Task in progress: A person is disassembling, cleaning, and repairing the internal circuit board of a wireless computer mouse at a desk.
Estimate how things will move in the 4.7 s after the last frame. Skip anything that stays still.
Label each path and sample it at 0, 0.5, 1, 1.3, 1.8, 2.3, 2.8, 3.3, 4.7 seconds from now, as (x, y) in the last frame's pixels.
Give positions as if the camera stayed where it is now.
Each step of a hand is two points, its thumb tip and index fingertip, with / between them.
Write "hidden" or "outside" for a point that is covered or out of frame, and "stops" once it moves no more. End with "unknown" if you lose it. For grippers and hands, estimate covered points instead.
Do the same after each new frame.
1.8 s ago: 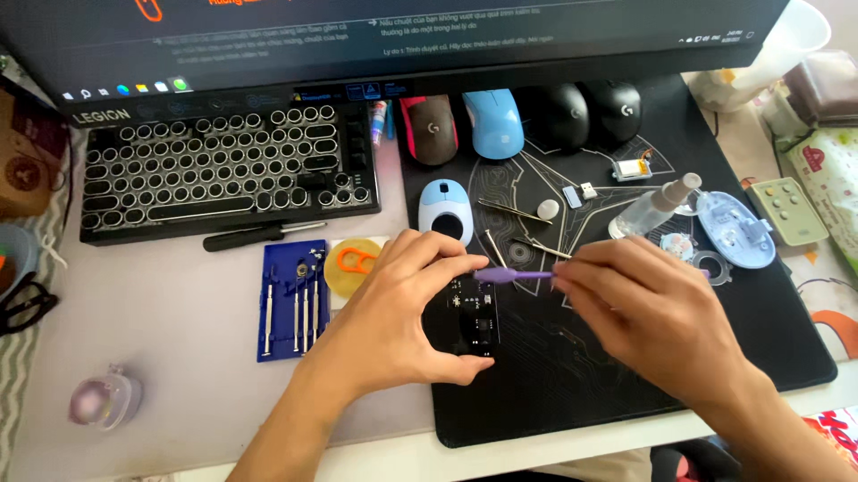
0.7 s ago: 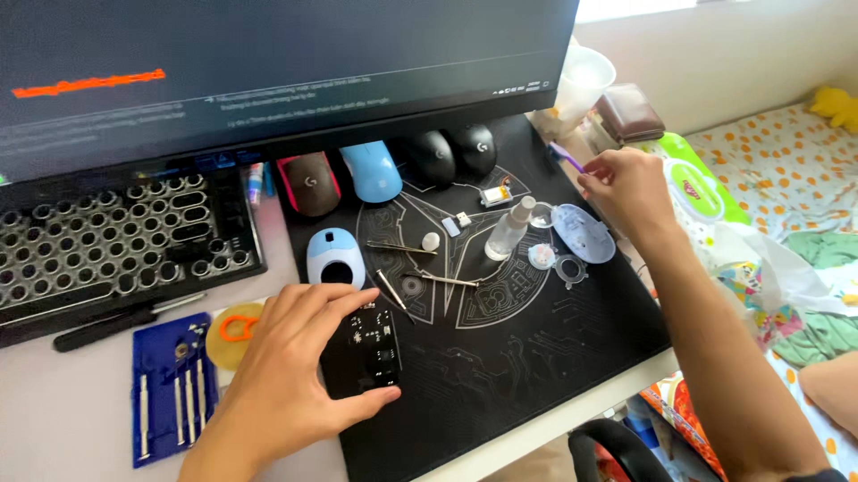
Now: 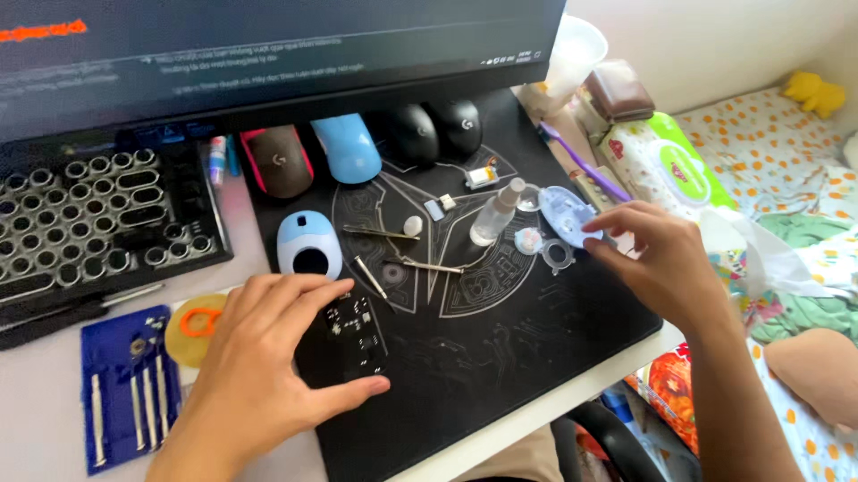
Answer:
black mouse circuit board: (355, 335) (331, 325) (303, 316) (307, 327) (284, 332) (297, 328) (302, 327) (259, 309) (237, 324)
silver precision screwdriver: (432, 265) (432, 265) (425, 267) (421, 268) (407, 224) (378, 288) (379, 303) (416, 235) (336, 279)
left hand: (389, 385)/(351, 284) (361, 374)/(333, 271) (339, 355)/(296, 258) (346, 367)/(295, 268) (330, 379)/(275, 263) (353, 378)/(279, 258) (362, 371)/(270, 260) (325, 355)/(228, 244) (300, 383)/(208, 246)
right hand: (589, 246)/(584, 238) (413, 306)/(404, 300) (377, 294)/(366, 268) (430, 272)/(441, 277) (436, 256)/(404, 221) (408, 280)/(401, 284) (397, 296)/(401, 301) (394, 241)/(406, 244) (357, 270)/(363, 274)

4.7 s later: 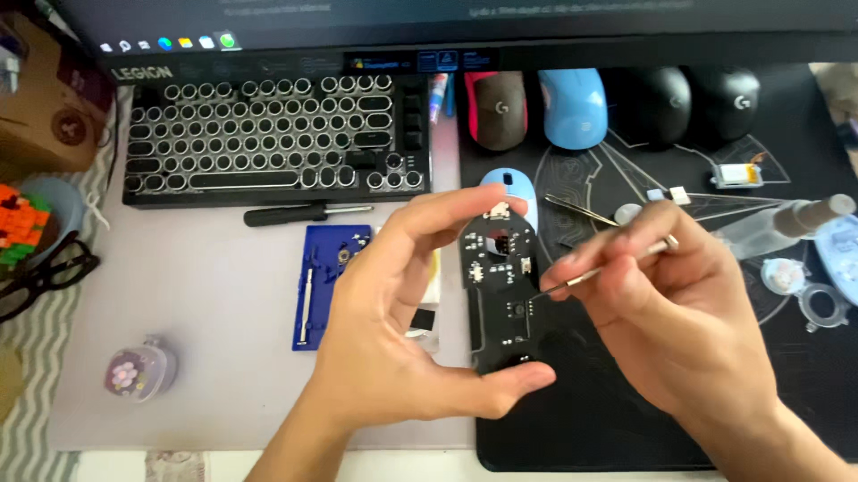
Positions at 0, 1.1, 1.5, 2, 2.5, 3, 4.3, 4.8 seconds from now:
black mouse circuit board: (500, 288) (504, 300) (500, 301) (498, 298) (499, 296) (503, 300) (526, 321) (531, 339)
silver precision screwdriver: (603, 269) (599, 287) (590, 287) (596, 287) (592, 295) (591, 299) (654, 304) (643, 328)
left hand: (547, 374)/(494, 196) (565, 384)/(493, 205) (565, 381)/(493, 204) (561, 363)/(493, 204) (560, 360)/(497, 199) (564, 366)/(501, 203) (578, 434)/(512, 223) (579, 466)/(531, 247)
right hand: (611, 261)/(620, 268) (607, 291)/(612, 284) (601, 288)/(602, 281) (609, 289)/(613, 285) (602, 302)/(613, 293) (598, 305)/(614, 298) (663, 306)/(681, 300) (650, 331)/(675, 325)

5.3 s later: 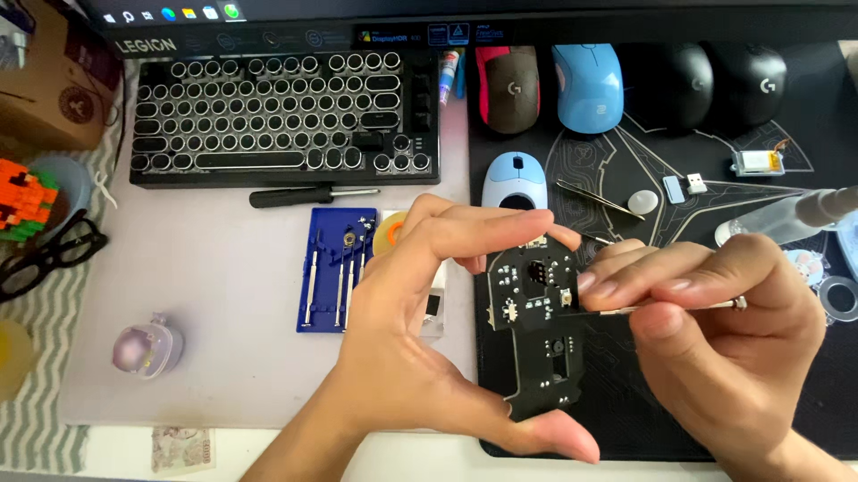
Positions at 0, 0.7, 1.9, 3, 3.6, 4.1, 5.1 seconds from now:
silver precision screwdriver: (649, 309) (662, 316) (666, 320) (675, 313) (671, 323) (664, 324) (661, 323)
left hand: (584, 457)/(538, 225) (590, 464)/(541, 228) (591, 458)/(543, 234) (599, 465)/(555, 236) (596, 455)/(551, 237) (598, 450)/(552, 234) (601, 450)/(555, 236)
right hand: (656, 309)/(683, 302) (663, 323)/(697, 316) (666, 326)/(699, 315) (670, 316)/(704, 305) (669, 325)/(702, 319) (661, 328)/(696, 321) (651, 326)/(681, 321)

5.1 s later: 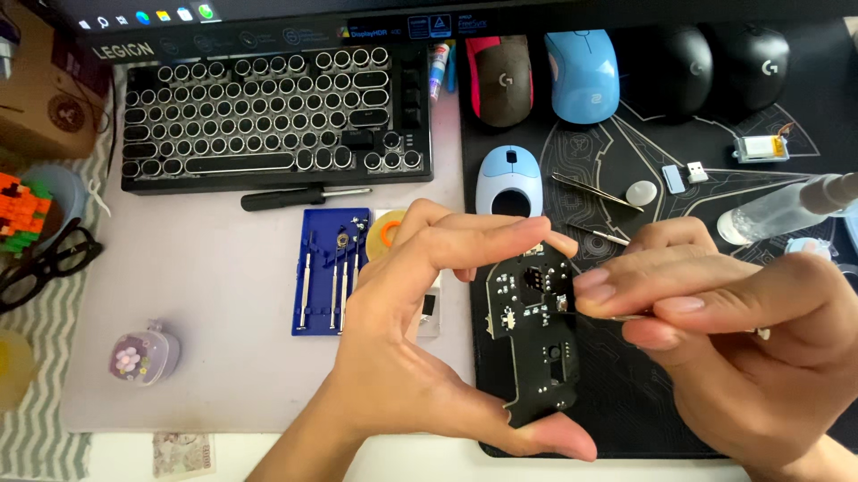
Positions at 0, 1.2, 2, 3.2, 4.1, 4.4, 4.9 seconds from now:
black mouse circuit board: (534, 331) (536, 330) (543, 336) (527, 327) (510, 319) (516, 319) (532, 330)
silver precision screwdriver: (654, 319) (647, 338) (643, 347) (703, 318) (605, 294) (604, 295) (606, 304)
left hand: (588, 454)/(538, 233) (589, 449)/(541, 235) (589, 452)/(540, 246) (588, 425)/(556, 240) (577, 381)/(548, 219) (586, 407)/(544, 204) (565, 455)/(536, 184)
right hand: (645, 322)/(675, 317) (639, 345)/(666, 331) (634, 356)/(675, 342) (681, 322)/(716, 313) (558, 316)/(578, 312) (564, 316)/(581, 325) (582, 328)/(583, 343)

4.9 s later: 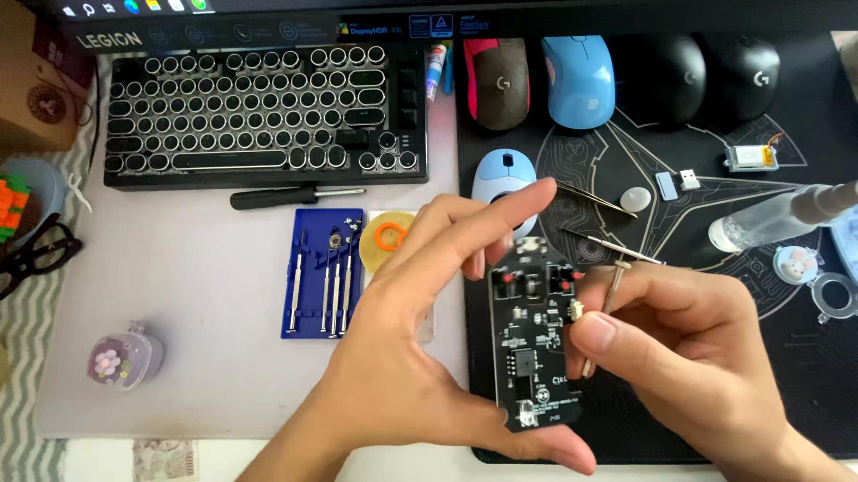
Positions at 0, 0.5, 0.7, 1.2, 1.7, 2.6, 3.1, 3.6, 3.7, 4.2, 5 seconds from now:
black mouse circuit board: (535, 335) (545, 314) (549, 306) (562, 338) (539, 328) (537, 339) (531, 335) (536, 334) stops
silver precision screwdriver: (607, 308) (633, 297) (618, 317) (738, 334) (755, 305) (653, 313) (694, 322) (603, 381) (614, 394) (689, 328) (680, 346)
left hand: (572, 464)/(543, 186) (579, 413)/(552, 214) (567, 399)/(557, 214) (554, 453)/(554, 237) (559, 432)/(567, 233) (583, 429)/(568, 226) (584, 433)/(561, 223) (590, 427)/(565, 223) (591, 427)/(567, 226) (590, 430)/(565, 227) (598, 439)/(568, 228)
right hand: (584, 332)/(584, 348) (591, 320)/(599, 328) (584, 335)/(566, 308) (719, 349)/(742, 329) (740, 303)/(763, 301) (657, 312)/(661, 300) (651, 317)/(612, 280) (579, 349)/(551, 309) (585, 362)/(558, 321) (670, 363)/(673, 319) (620, 349)/(635, 329)

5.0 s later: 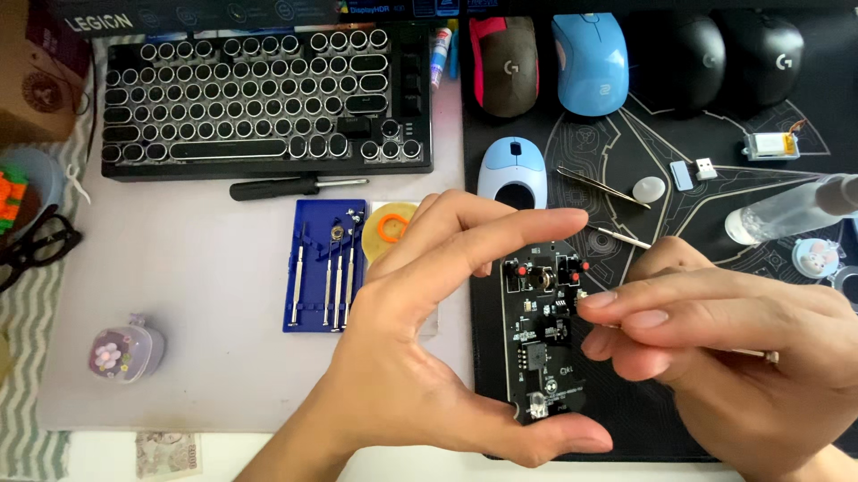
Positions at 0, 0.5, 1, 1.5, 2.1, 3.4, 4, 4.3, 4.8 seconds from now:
black mouse circuit board: (543, 332) (545, 333) (546, 333) (549, 333) (550, 334) (554, 339) (559, 344) stops
left hand: (603, 439)/(573, 217) (605, 441)/(577, 223) (603, 444)/(576, 225) (608, 440)/(578, 225) (606, 438)/(580, 227) (611, 447)/(582, 229) (612, 455)/(588, 230) (613, 469)/(585, 211) (612, 471)/(587, 215)
right hand: (627, 344)/(643, 323) (626, 343)/(645, 317) (637, 342)/(643, 317) (634, 337)/(645, 319) (631, 337)/(646, 315) (639, 341)/(648, 324) (644, 352)/(655, 332) (636, 351)/(646, 326) (638, 349)/(646, 327)

